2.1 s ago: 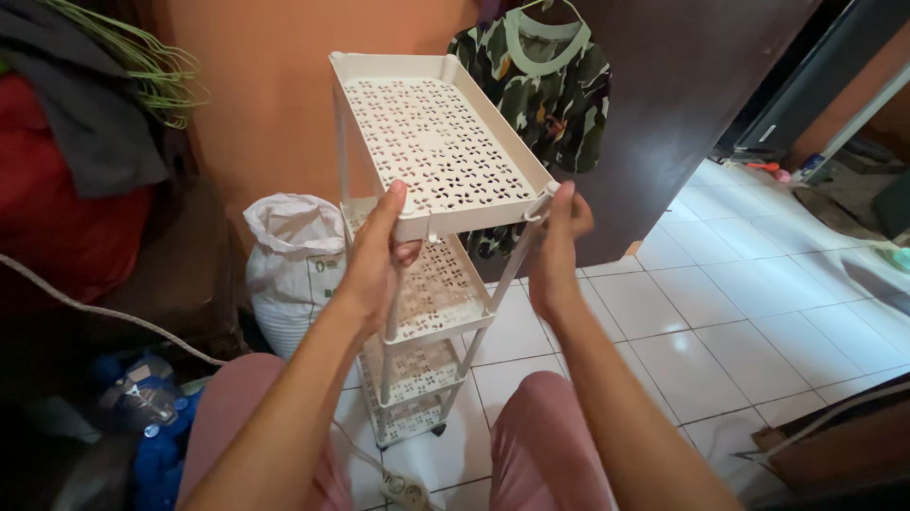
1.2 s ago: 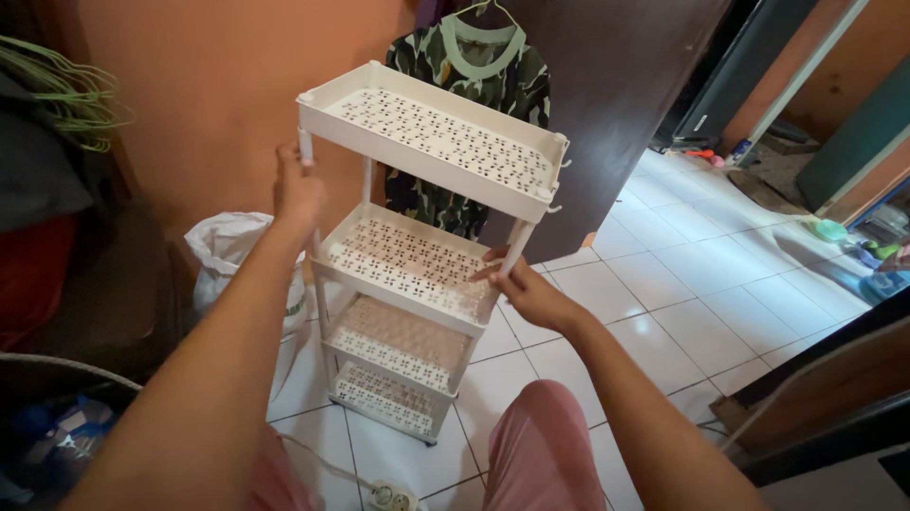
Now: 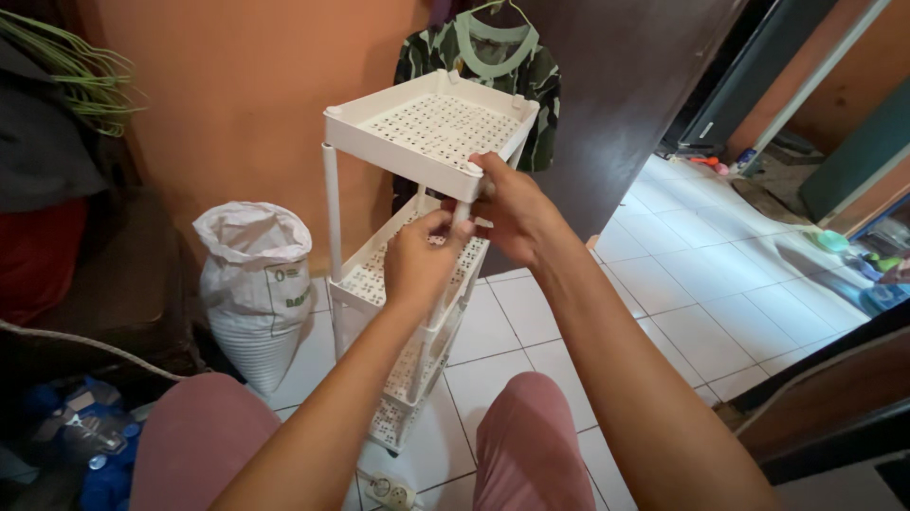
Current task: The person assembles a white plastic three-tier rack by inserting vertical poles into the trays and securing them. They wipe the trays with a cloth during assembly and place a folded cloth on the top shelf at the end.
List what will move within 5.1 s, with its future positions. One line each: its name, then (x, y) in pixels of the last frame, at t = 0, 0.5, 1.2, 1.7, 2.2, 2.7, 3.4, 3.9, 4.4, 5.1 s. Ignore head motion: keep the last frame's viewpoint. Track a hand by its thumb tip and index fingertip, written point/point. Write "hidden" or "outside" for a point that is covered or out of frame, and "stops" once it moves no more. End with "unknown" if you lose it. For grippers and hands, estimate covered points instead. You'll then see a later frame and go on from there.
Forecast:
white plastic tiered rack: (412, 270) (409, 267) (403, 263) (425, 257) (453, 266) (450, 267) (443, 267) (448, 263) (454, 265) (383, 263)
left hand: (470, 224)/(457, 221) (438, 181)/(464, 201) (470, 169)/(476, 186) (346, 161)/(358, 166) (425, 189)/(441, 199) (421, 187)/(446, 196) (416, 162)/(438, 171) (423, 154)/(426, 179) (417, 162)/(415, 182) (326, 165)/(286, 128)
right hand: (476, 157)/(457, 176) (484, 158)/(457, 184) (487, 173)/(461, 177) (519, 164)/(489, 199) (457, 171)/(456, 126) (445, 182)/(424, 146) (434, 221)/(427, 159) (564, 162)/(521, 191) (569, 168)/(539, 191) (382, 230)/(368, 233)

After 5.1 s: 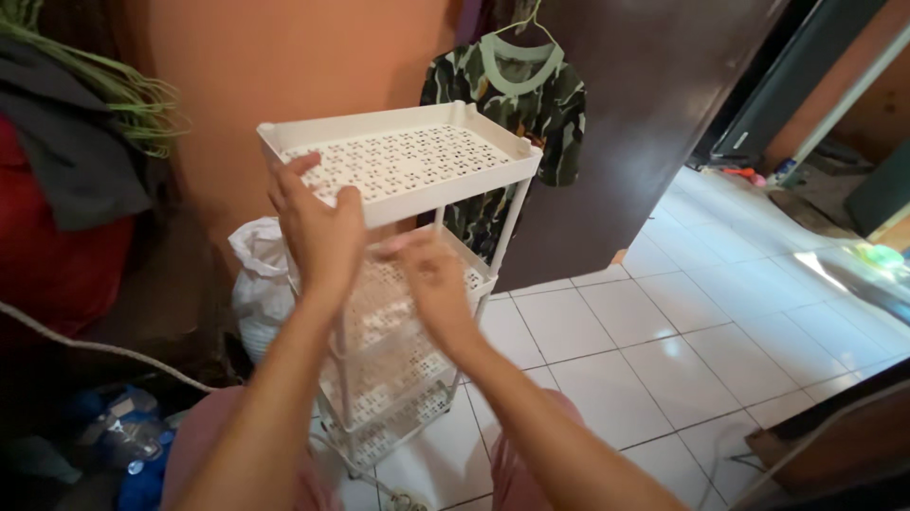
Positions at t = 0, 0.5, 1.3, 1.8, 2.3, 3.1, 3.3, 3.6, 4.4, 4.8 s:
white plastic tiered rack: (398, 284) (401, 255) (399, 250) (406, 241) (402, 246) (324, 270) stops
crumpled greenish wiping cloth: hidden hidden hidden hidden hidden outside (15, 230) outside outside hidden
left hand: (344, 190)/(307, 156) (314, 119)/(301, 92) (384, 105)/(337, 76) (380, 82)/(342, 65) (358, 96)/(328, 78) outside outside/(3, 185) outside outside unknown
right hand: (397, 253)/(383, 254) (528, 154)/(536, 161) (479, 138)/(513, 114) (477, 143)/(507, 115) (469, 145)/(493, 112) (28, 127)/outside outside outside outside unknown

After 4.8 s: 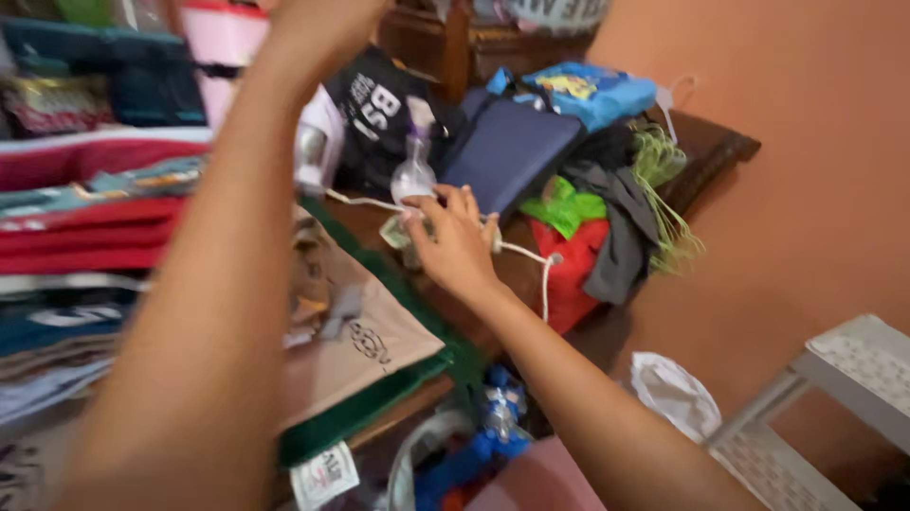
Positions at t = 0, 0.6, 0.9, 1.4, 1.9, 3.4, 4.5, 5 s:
crumpled greenish wiping cloth: (419, 234) (458, 236) stops
folded white shorts: (100, 203) (100, 203) (100, 203) (36, 121) (31, 118) (263, 140) (637, 240) (824, 489)
left hand: (382, 7)/(372, 6) (138, 184)/(140, 184) (47, 131)/(38, 158) (71, 185)/(10, 189) (83, 161)/(65, 180) (152, 190)/(176, 163) (596, 195)/(675, 206) (816, 445)/(816, 473)
right hand: (403, 222)/(407, 204) (209, 152)/(217, 102) (177, 201)/(177, 181) (188, 179)/(196, 182) (215, 189)/(206, 175) (340, 127)/(324, 145) (733, 245)/(706, 216) outside

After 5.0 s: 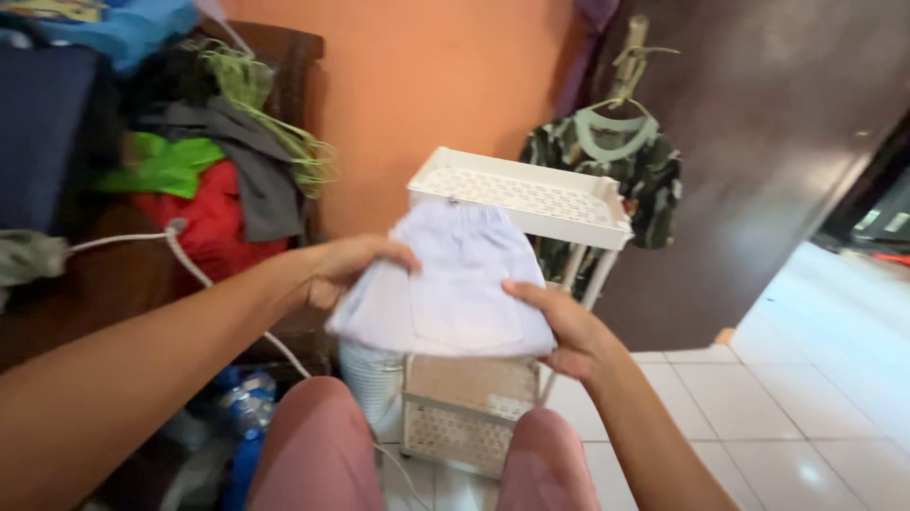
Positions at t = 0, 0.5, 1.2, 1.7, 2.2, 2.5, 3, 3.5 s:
folded white shorts: (448, 284) (518, 339) (496, 277) (492, 305) (486, 304) (480, 303) (481, 301) (481, 295)
left hand: (413, 264)/(430, 280) (467, 340)/(473, 337) (451, 285)/(451, 253) (447, 311)/(444, 295) (490, 317)/(486, 287) (495, 324)/(487, 297) (498, 315)/(488, 294) (469, 326)/(478, 302)
right hand: (509, 283)/(488, 282) (560, 345)/(547, 344) (519, 286)/(519, 272) (511, 316)/(530, 309) (486, 308)/(491, 277) (486, 313)/(490, 290) (493, 312)/(492, 290) (486, 325)/(484, 300)

